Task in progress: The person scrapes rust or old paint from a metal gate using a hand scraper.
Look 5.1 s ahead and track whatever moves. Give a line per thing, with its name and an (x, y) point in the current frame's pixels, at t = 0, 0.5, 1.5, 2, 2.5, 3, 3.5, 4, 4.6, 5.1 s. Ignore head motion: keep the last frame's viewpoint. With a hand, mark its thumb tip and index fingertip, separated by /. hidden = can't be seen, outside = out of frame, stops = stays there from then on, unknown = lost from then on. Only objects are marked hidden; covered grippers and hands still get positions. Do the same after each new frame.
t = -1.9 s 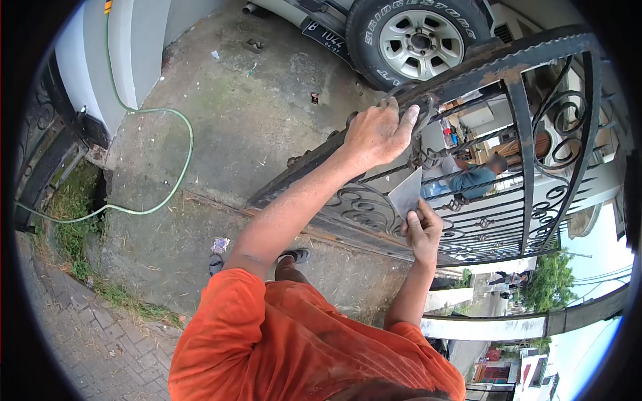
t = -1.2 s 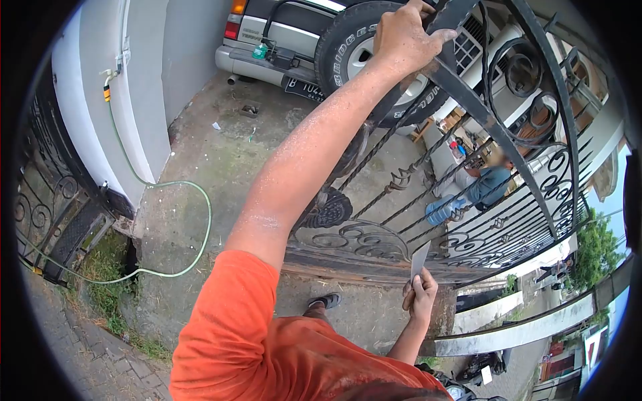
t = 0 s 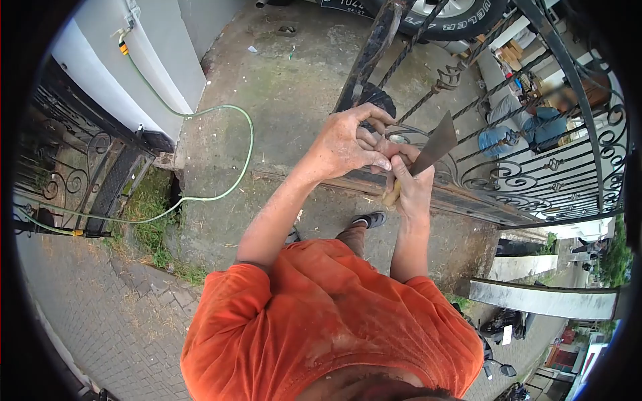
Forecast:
metal scraper with wooden handle: (421, 160) (447, 199) (450, 223) (432, 211) (503, 99) hidden hidden hidden hidden hidden
reddish-brown piece of sandpaper: (393, 162) (424, 194) (438, 219) (427, 199) (482, 82) (403, 1) (381, 28) (382, 31) stops
black wrought-iron gate with rust patches: (487, 115) (487, 115) (528, 117) (522, 103) (525, 102) (525, 102) (514, 95) (513, 91) (516, 92) (509, 87)
left hand: (386, 169)/(385, 119) (328, 70)/(389, 52) unknown
right hand: (392, 154)/(387, 146) (422, 191)/(424, 185) (437, 216)/(439, 213) (425, 197)/(428, 194) (470, 81)/(470, 81) unknown

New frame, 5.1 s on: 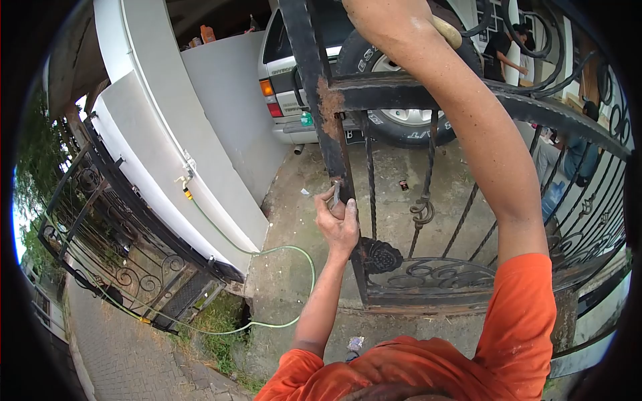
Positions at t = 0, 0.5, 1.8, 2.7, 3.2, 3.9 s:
metal scraper with wooden handle: (439, 26) (435, 19) (444, 20) (427, 27) (442, 18) outside

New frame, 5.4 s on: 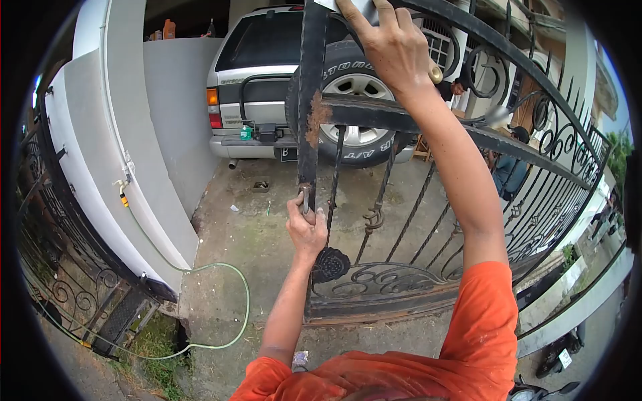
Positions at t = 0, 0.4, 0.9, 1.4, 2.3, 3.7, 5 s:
metal scraper with wooden handle: (373, 18) (430, 10) (489, 12) (493, 1) (320, 86) (465, 165) (470, 168)
black wrought-iron gate with rust patches: (426, 206) (426, 199) (443, 195) (444, 193) (435, 193) (430, 211) (432, 209)
right hand: (372, 25)/outside outside (452, 12)/(424, 1) (456, 3)/outside (321, 90)/(332, 82) (473, 155)/(464, 156) (466, 174)/(473, 164)

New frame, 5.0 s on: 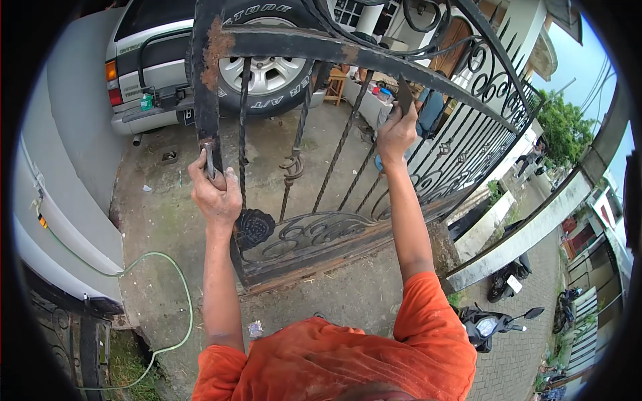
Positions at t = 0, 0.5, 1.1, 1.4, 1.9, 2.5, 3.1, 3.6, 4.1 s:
metal scraper with wooden handle: (403, 102) (452, 103) (467, 98) (464, 118) (419, 159) (404, 204) (407, 224) (397, 228) (383, 227)
reddish-brown piece of sandpaper: (218, 180) (215, 180) (212, 181) (204, 181) (216, 46) (324, 50) (339, 44) (215, 56) (355, 69)
black wrought-iron gate with rust patches: (356, 150) (365, 152) (377, 147) (383, 147) (393, 146) stops
left hand: (226, 170)/(205, 153) (222, 172)/(203, 155) (220, 168)/(202, 151) (210, 172)/(198, 155) (234, 30)/(215, 21) (314, 70)/(341, 37) (331, 59)/(352, 40) (223, 77)/(232, 35) (342, 89)/(374, 69)
right hand: (398, 109)/(406, 98) (448, 110)/(459, 93) (474, 111)/(467, 92) (465, 132)/(466, 121) (419, 164)/(418, 156) (405, 212)/(402, 206) (408, 229)/(405, 225) (398, 231)/(396, 230) (386, 230)/(384, 229)

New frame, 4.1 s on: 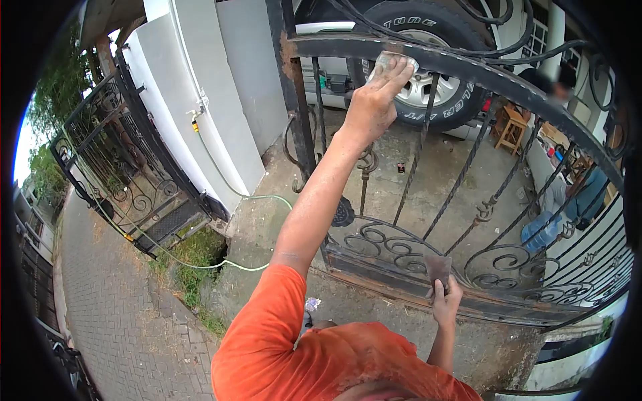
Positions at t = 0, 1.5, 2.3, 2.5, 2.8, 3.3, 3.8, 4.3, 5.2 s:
metal scraper with wooden handle: (437, 275) (440, 291) (410, 293) (412, 293) (409, 290) (400, 285) (406, 291) (395, 283) (346, 250)
reddish-brown piece of sandpaper: (395, 66) (348, 64) (278, 71) (299, 68) (302, 62) (265, 48) (493, 135) (348, 31) (249, 42)
left hand: (388, 87)/(414, 65) (333, 58)/(333, 45) (258, 74)/(266, 67) (280, 70)/(281, 59) (286, 64)/(287, 56) (265, 58)/(267, 42) (461, 130)/(492, 136) (331, 40)/(347, 31) (244, 47)/(253, 44)
right hand: (438, 279)/(437, 277) (439, 297)/(437, 294) (412, 300)/(411, 299) (413, 298)/(411, 299) (411, 297)/(411, 294) (403, 293)/(404, 291) (407, 300)/(408, 299) (401, 288)/(403, 286) (341, 256)/(342, 251)

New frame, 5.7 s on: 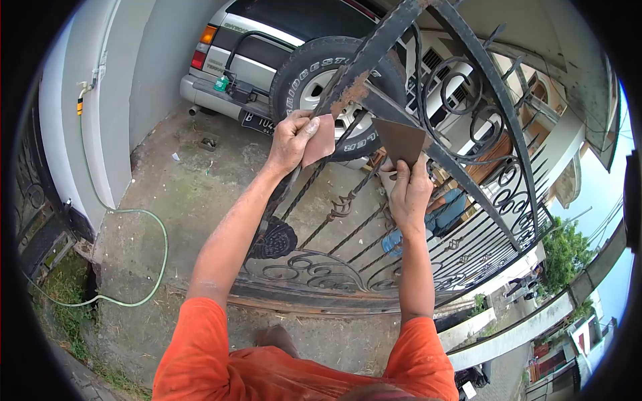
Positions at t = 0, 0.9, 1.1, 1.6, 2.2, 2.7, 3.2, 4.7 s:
metal scraper with wooden handle: (402, 148) (397, 34) (424, 8) (415, 6) outside (417, 14) (448, 27) hidden
reddish-brown piece of sandpaper: (318, 140) (309, 172) stops
black wrought-iron gate with rust patches: (396, 200) (398, 195) (400, 196) (398, 198) (402, 201) (401, 201) (400, 201) (387, 218)
left hand: (314, 119)/(320, 125) (324, 152)/(317, 156) (321, 152)/(312, 161) (320, 153)/(311, 158) (322, 152)/(315, 155) stops
right hand: (398, 159)/(401, 155) (431, 54)/(400, 26) (453, 42)/(444, 8) (436, 33)/(424, 2) (448, 31)/outside (436, 41)/(424, 13) (447, 20)/(439, 29) (443, 57)/(442, 58)

